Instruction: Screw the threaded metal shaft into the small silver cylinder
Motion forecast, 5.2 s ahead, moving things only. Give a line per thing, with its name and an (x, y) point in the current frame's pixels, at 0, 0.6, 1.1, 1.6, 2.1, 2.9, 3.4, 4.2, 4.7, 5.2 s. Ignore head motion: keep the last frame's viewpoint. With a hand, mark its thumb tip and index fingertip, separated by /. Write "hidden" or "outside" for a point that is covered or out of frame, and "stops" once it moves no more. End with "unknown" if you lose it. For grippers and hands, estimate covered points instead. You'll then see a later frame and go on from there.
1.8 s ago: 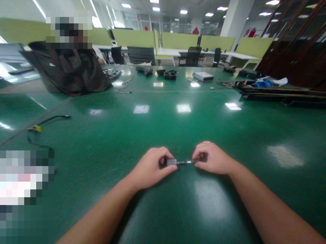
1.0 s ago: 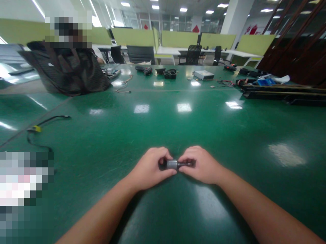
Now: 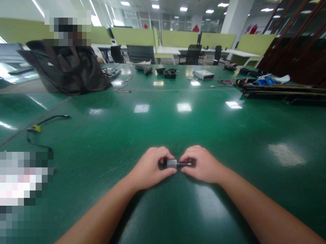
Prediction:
right hand: (183, 170)/(181, 165) (186, 168)/(186, 166) (191, 166)/(191, 165) (192, 164)/(192, 163) (182, 168)/(179, 163) (181, 168)/(179, 164) (183, 168)/(180, 165) (187, 168)/(184, 166) (195, 165)/(192, 164) (186, 166)/(185, 164)

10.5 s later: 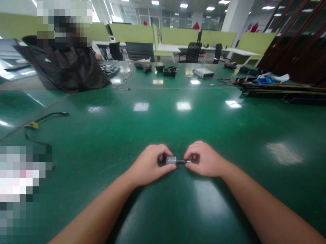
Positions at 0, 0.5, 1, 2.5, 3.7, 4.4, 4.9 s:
right hand: (188, 165)/(187, 163) (195, 161)/(194, 161) (182, 167)/(178, 162) (183, 165)/(182, 163) (182, 166)/(181, 163) (180, 166)/(178, 163) (179, 165)/(178, 163)

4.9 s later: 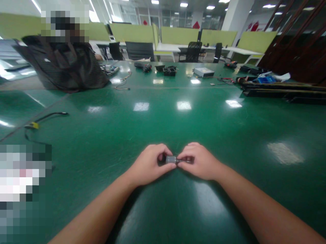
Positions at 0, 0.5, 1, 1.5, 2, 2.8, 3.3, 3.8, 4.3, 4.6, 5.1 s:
right hand: (179, 165)/(177, 163) (180, 165)/(179, 164) (186, 165)/(184, 164) (195, 161)/(195, 161) (181, 167)/(177, 159) (179, 165)/(177, 162) (179, 165)/(178, 163) (180, 165)/(179, 164) (185, 166)/(183, 164) (194, 163)/(192, 162) (194, 163)/(192, 163)

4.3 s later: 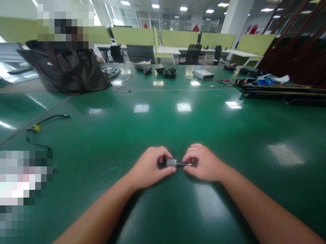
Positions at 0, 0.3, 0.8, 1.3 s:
right hand: (186, 169)/(184, 167) (194, 166)/(193, 165) (194, 166)/(193, 165) (183, 169)/(178, 164)

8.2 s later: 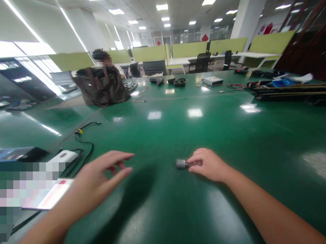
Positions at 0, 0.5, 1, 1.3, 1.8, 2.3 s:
left hand: (145, 175)/(148, 161) (186, 168)/(186, 162) (185, 167)/(185, 161) stops
right hand: (190, 170)/(187, 166) (189, 166)/(187, 164) (190, 166)/(189, 164) (192, 166)/(193, 164) (197, 165)/(198, 164) (201, 164)/(202, 163)

